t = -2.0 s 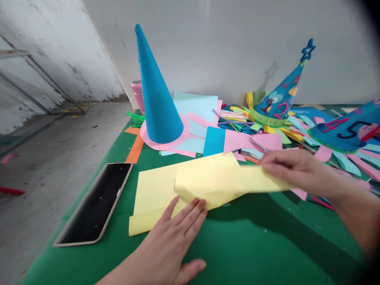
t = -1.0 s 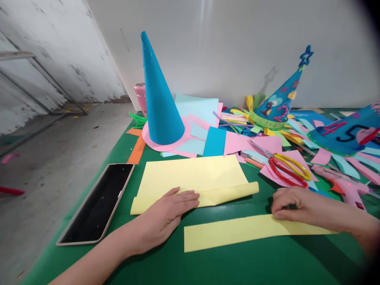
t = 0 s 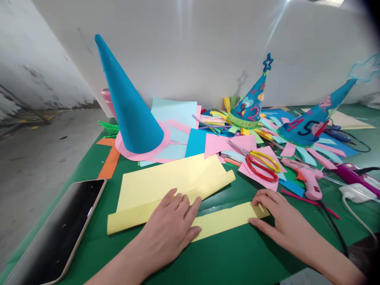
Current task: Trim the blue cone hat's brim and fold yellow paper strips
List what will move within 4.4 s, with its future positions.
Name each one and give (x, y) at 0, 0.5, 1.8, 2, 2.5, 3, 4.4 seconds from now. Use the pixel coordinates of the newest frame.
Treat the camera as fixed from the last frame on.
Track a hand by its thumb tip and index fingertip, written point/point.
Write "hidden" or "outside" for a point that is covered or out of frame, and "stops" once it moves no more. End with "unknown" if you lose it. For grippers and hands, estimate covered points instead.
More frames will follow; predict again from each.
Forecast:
yellow paper strip: (217, 222) (195, 233) (195, 233) (195, 233) (195, 233) (195, 233) (193, 231)
large yellow paper sheet: (169, 182) (165, 182) (176, 188) (175, 187) (171, 183) (163, 188) (161, 185)
left hand: (198, 226)/(199, 201) (205, 219)/(205, 193) (149, 261)/(148, 211) (139, 263)/(135, 215) (208, 250)/(204, 199) (205, 238)/(203, 196) (195, 210)/(199, 197)
right hand: (254, 217)/(255, 208) (221, 218)/(206, 197) (218, 227)/(210, 196) (219, 226)/(211, 194) (217, 223)/(209, 195) (220, 222)/(213, 192) (237, 211)/(233, 217)

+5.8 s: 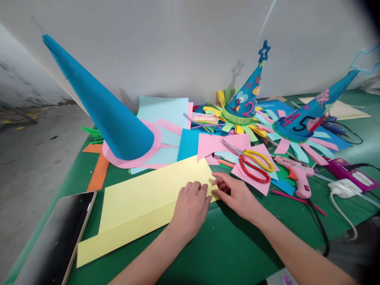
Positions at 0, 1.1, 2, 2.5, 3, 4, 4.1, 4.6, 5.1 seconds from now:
yellow paper strip: (151, 222) (154, 214) (155, 207) (155, 207) (161, 208) (154, 210) (153, 210) (151, 212) (149, 214)
large yellow paper sheet: (151, 198) (157, 189) (159, 186) (159, 187) (164, 187) (159, 188) stops
left hand: (210, 197)/(208, 191) (214, 179)/(202, 190) (217, 177)/(205, 188) (217, 174)/(205, 186) (218, 185)/(207, 198) (220, 188)/(210, 198) stops
right hand: (216, 190)/(211, 176) (224, 190)/(218, 188) (226, 189)/(218, 190) (226, 190)/(219, 192) (232, 197)/(223, 194) (227, 194)/(219, 194) (226, 194)/(219, 194) (227, 191)/(223, 196) (227, 190)/(223, 196)

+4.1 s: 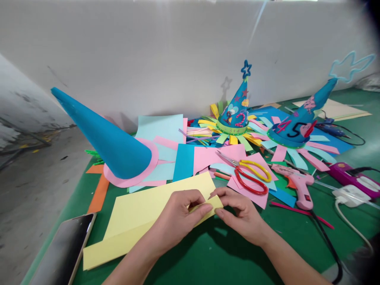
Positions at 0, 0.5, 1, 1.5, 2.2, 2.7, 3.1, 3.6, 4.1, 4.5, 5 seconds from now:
yellow paper strip: (142, 235) (140, 238) (138, 239) (136, 239) (159, 216) (158, 220) (158, 220) (162, 219) (163, 219) (162, 226) (162, 226)
large yellow paper sheet: (150, 211) (148, 212) (149, 212) (146, 214) (120, 209) (118, 209) (118, 208) (119, 209) (123, 210) (123, 211) (123, 214)
left hand: (210, 205)/(202, 218) (210, 205)/(202, 217) (211, 204)/(203, 216) (209, 195)/(198, 206) (201, 182)/(191, 189) (203, 186)/(193, 196) (203, 187)/(191, 196) (205, 188)/(193, 198) (207, 188)/(200, 199) (211, 191)/(202, 203) (212, 191)/(204, 204)
right hand: (218, 212)/(211, 213) (218, 209)/(215, 215) (218, 208)/(215, 214) (215, 201)/(214, 209) (205, 195)/(205, 197) (206, 201)/(205, 201) (206, 202)/(204, 204) (207, 201)/(208, 200) (206, 203)/(207, 203) (203, 207)/(202, 208) (205, 204)/(206, 205)

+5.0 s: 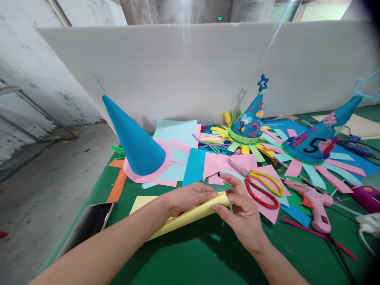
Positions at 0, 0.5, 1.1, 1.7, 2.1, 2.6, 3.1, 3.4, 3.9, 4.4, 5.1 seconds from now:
yellow paper strip: (175, 220) (176, 222) (176, 224) (176, 226) (177, 227) (178, 227) (177, 228) (175, 228) (154, 222) (158, 224) (159, 224)
large yellow paper sheet: (144, 203) (145, 203) (145, 203) (146, 204) (145, 205) (147, 204) (145, 204) (143, 207) (157, 208) (159, 211) (159, 213)
left hand: (224, 195)/(214, 207) (226, 198)/(215, 208) (227, 201)/(214, 211) (227, 205)/(211, 214) (228, 210)/(211, 218) (228, 211)/(215, 222) (227, 210)/(213, 220) (222, 202)/(216, 212) (209, 218)/(221, 216) (215, 220)/(222, 219) (216, 221)/(220, 224)
right hand: (215, 207)/(216, 208) (218, 206)/(225, 202) (218, 211)/(219, 203) (217, 216)/(219, 210) (219, 222)/(218, 215) (218, 224)/(219, 217) (218, 222)/(219, 217) (218, 219)/(218, 215) (220, 219)/(220, 212) (224, 220)/(225, 214) (232, 224)/(227, 215)

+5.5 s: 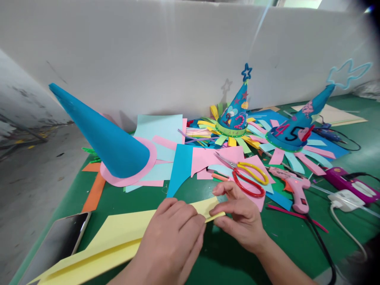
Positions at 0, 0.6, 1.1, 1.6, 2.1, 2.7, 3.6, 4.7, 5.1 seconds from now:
yellow paper strip: (135, 237) (135, 238) (134, 238) (133, 246) (139, 239) (139, 240) (144, 239) (140, 244) (140, 244)
large yellow paper sheet: (135, 224) (134, 225) (133, 224) (149, 215) (155, 214) (152, 214) (146, 221) (142, 223) (139, 227)
left hand: (199, 225)/(204, 232) (203, 219)/(205, 232) (197, 221)/(203, 224) (192, 239)/(197, 237) (194, 243)/(199, 238) (196, 239)/(200, 234) (199, 236)/(197, 254) (199, 239)/(196, 259) (199, 236)/(202, 252)
right hand: (215, 222)/(211, 216) (214, 219)/(210, 214) (219, 218)/(221, 198) (213, 219)/(213, 209) (213, 244)/(210, 235) (212, 237)/(213, 232) (209, 234)/(208, 238) (210, 235)/(219, 223) (211, 234)/(207, 222)

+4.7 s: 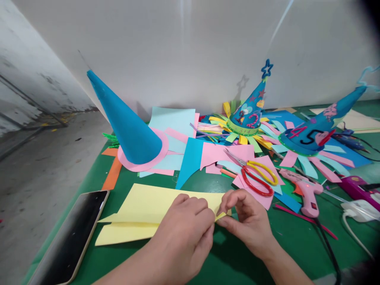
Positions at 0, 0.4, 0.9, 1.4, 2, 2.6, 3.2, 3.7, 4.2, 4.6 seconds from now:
yellow paper strip: (157, 219) (157, 218) (155, 231) (154, 229) (150, 227) (137, 226) (138, 218) (152, 218) (142, 240) (144, 238)
large yellow paper sheet: (159, 202) (157, 205) (153, 215) (152, 213) (146, 214) (136, 215) (136, 212) (162, 206) (143, 222) (144, 222)
left hand: (210, 222)/(207, 238) (210, 219)/(212, 234) (213, 219)/(215, 232) (212, 218)/(213, 233) (213, 217)/(212, 227) (192, 217)/(195, 221) (185, 217)/(190, 221) (173, 236)/(181, 227) (202, 232)/(203, 232) (198, 228)/(202, 230)
right hand: (220, 220)/(229, 211) (221, 219)/(218, 209) (223, 218)/(221, 215) (222, 217)/(220, 215) (222, 215)/(219, 215) (223, 205)/(220, 206) (227, 201)/(225, 201) (228, 211)/(224, 211) (222, 219)/(218, 221) (223, 218)/(219, 219)

